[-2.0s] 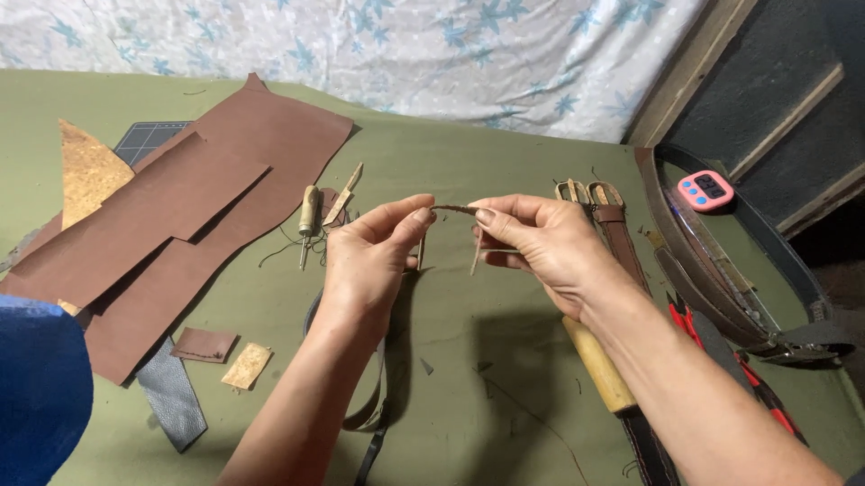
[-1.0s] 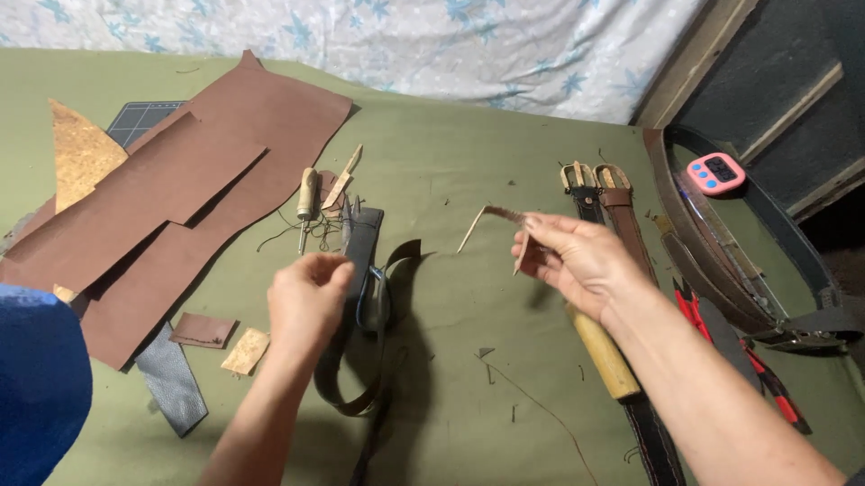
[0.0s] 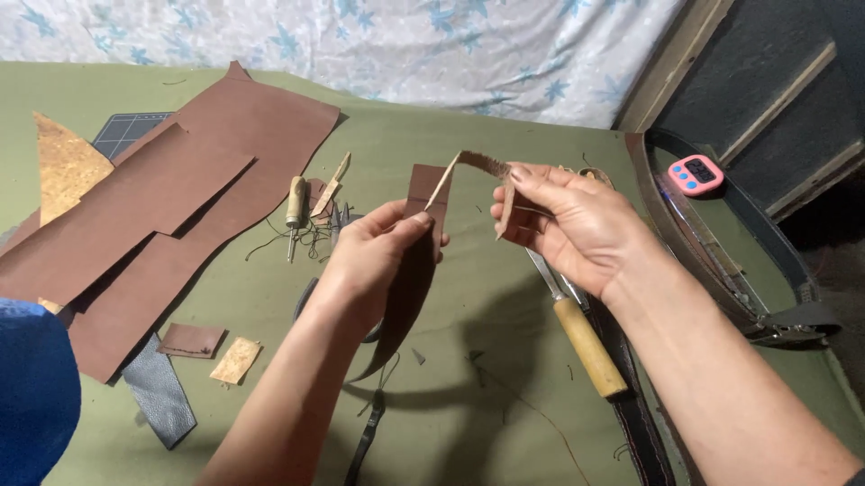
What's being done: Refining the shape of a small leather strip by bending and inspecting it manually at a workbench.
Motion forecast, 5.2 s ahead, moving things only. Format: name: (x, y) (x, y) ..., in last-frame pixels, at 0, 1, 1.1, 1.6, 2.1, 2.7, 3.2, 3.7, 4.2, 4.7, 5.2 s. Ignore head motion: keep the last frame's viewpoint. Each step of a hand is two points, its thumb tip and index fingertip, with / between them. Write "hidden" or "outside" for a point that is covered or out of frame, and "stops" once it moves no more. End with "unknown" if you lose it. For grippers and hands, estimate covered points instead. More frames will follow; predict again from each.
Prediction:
small brown leather strip: (482, 162) (456, 125) (454, 125) (456, 129) (453, 136) (448, 142) (455, 144) (458, 145) (451, 146) stops
long dark leather strap: (399, 317) (393, 330) (391, 329) (382, 334) (391, 336) (399, 336) (408, 336) (302, 357) (297, 357) (295, 356) (294, 366)
left hand: (431, 223)/(435, 209) (448, 240)/(463, 218) (444, 242)/(458, 211) (426, 243)/(425, 193) (431, 246)/(429, 199) (447, 228)/(458, 215) (449, 235)/(435, 197) (444, 235)/(426, 201) (435, 237)/(421, 203) stops
right hand: (513, 175)/(506, 173) (488, 130)/(482, 125) (485, 131)/(479, 124) (484, 133)/(478, 124) (480, 138)/(476, 128) (477, 144)/(473, 134) (482, 146)/(479, 138) (486, 147)/(484, 139) (480, 150)/(475, 141) stops

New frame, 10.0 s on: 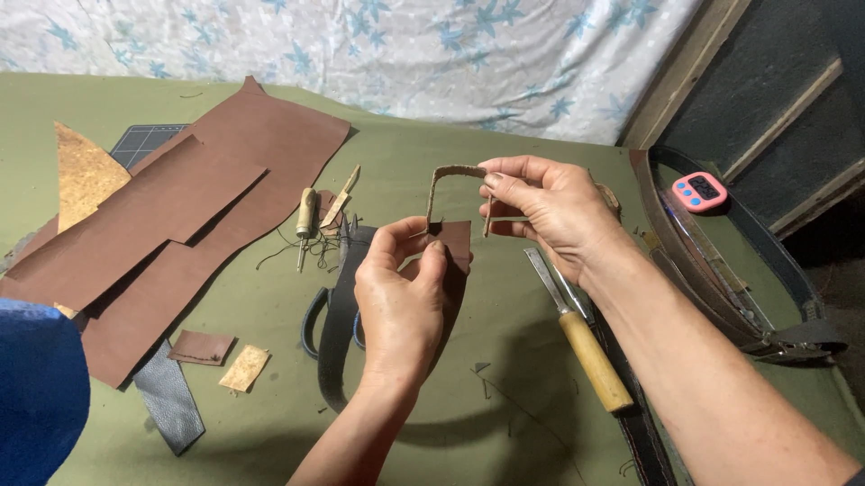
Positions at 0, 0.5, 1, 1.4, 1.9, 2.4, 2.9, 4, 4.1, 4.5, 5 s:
small brown leather strip: (459, 170) (459, 169) (461, 169) (461, 169) (464, 171) (470, 169) (520, 172) (474, 197) (469, 199) (453, 216) (450, 216)
long dark leather strap: (333, 374) (332, 371) (333, 369) (333, 370) (334, 372) (335, 372) (350, 368) (387, 353) stops
left hand: (437, 249)/(424, 223) (438, 247)/(425, 221) (439, 248)/(426, 220) (439, 246)/(426, 221) (437, 245)/(426, 220) (436, 250)/(423, 222) (402, 203)/(405, 188) (427, 207)/(429, 209) (439, 215)/(432, 212) (433, 232)/(437, 218) (429, 234)/(429, 227)
right hand: (485, 175)/(485, 170) (487, 174)/(486, 169) (488, 176)/(487, 169) (488, 174)/(487, 168) (489, 175)/(488, 170) (496, 173)/(497, 167) (544, 181)/(545, 174) (498, 203)/(498, 196) (495, 207)/(494, 198) (481, 227)/(475, 214) (475, 222)/(468, 223)

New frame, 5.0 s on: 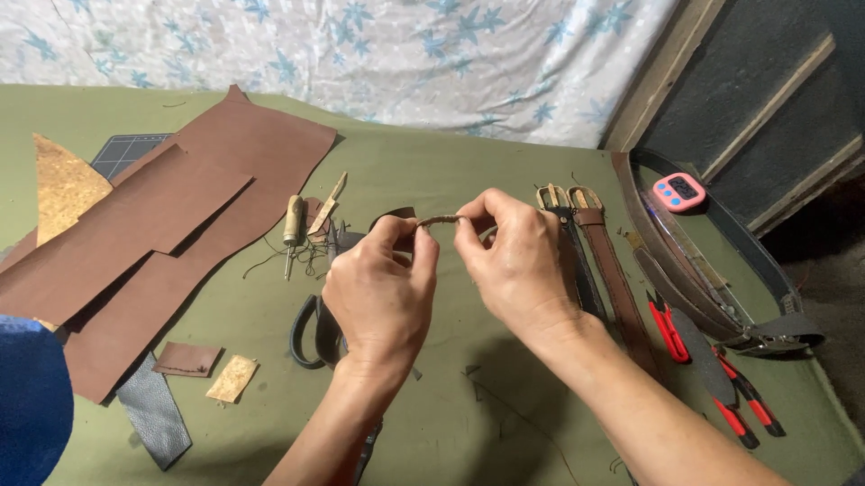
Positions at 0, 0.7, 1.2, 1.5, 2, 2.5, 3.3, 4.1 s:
small brown leather strip: (438, 219) (465, 218) (454, 211) (463, 216) (445, 212) (433, 209) (435, 223) (454, 229)
left hand: (418, 236)/(418, 230) (459, 248)/(460, 252) (444, 224)/(449, 212) (445, 244)/(458, 216) (441, 225)/(445, 218) (429, 217)/(431, 213) (422, 233)/(430, 233) (435, 245)/(457, 243)
right hand: (463, 224)/(456, 225) (478, 211)/(470, 212) (468, 213)/(465, 215) (475, 217)/(469, 217) (458, 217)/(451, 219) (449, 209)/(432, 221) (450, 227)/(443, 228) (462, 210)/(456, 212)

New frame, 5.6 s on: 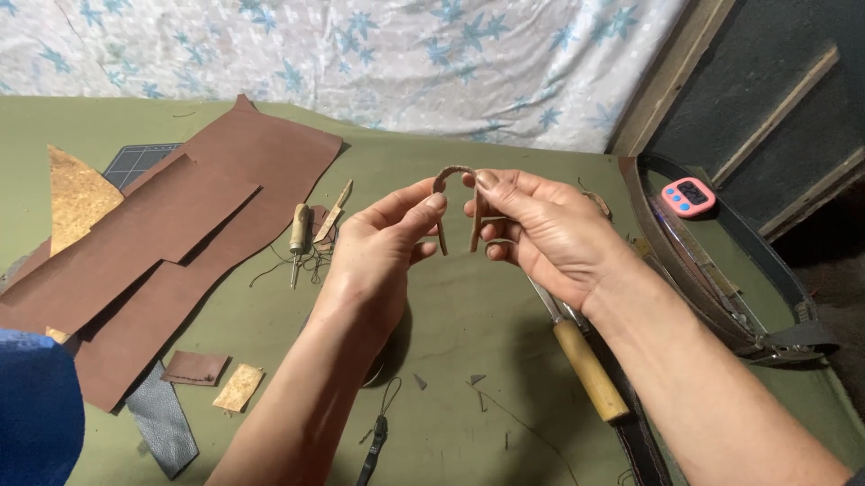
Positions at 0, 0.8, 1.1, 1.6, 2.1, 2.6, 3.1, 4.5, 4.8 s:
small brown leather strip: (456, 169) (449, 196) (448, 201) (452, 202) (448, 203) (442, 206) (440, 207) (430, 218) (429, 222)
left hand: (445, 200)/(435, 187) (435, 216)/(427, 198) (430, 216)/(427, 197) (444, 222)/(434, 200) (442, 220)/(433, 200) (423, 222)/(426, 196) (424, 223)/(425, 198) (408, 220)/(417, 205) (406, 219)/(412, 207)
right hand: (479, 177)/(469, 183) (472, 202)/(466, 202) (470, 205)/(462, 207) (468, 207)/(460, 208) (469, 209)/(463, 205) (461, 210)/(454, 210) (456, 213)/(450, 215) (445, 220)/(435, 225) (442, 224)/(433, 231)

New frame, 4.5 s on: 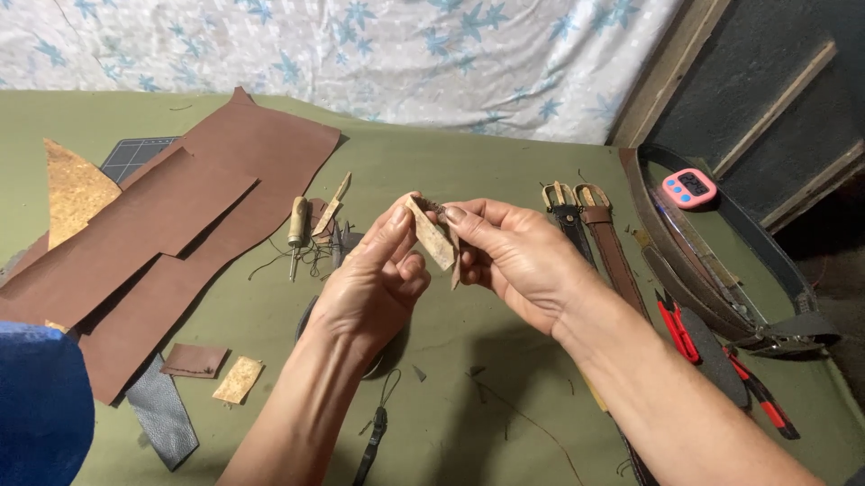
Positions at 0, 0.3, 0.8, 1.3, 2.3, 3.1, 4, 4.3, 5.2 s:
small brown leather strip: (427, 209) (426, 213) (421, 212) (424, 211) (441, 227) (430, 225) (439, 214) (441, 204) (469, 234)
left hand: (405, 211)/(415, 196) (403, 210)/(409, 198) (405, 206)/(415, 192) (397, 208)/(422, 205) (451, 219)/(449, 214) (434, 205)/(426, 202) (435, 212)/(432, 200) (426, 221)/(416, 204) (386, 234)/(369, 224)
right hand: (442, 210)/(433, 216) (439, 214)/(430, 222) (441, 212)/(427, 215) (455, 213)/(439, 205) (455, 217)/(451, 215) (450, 208)/(442, 204) (448, 209)/(444, 213) (464, 208)/(459, 206) (490, 241)/(484, 239)

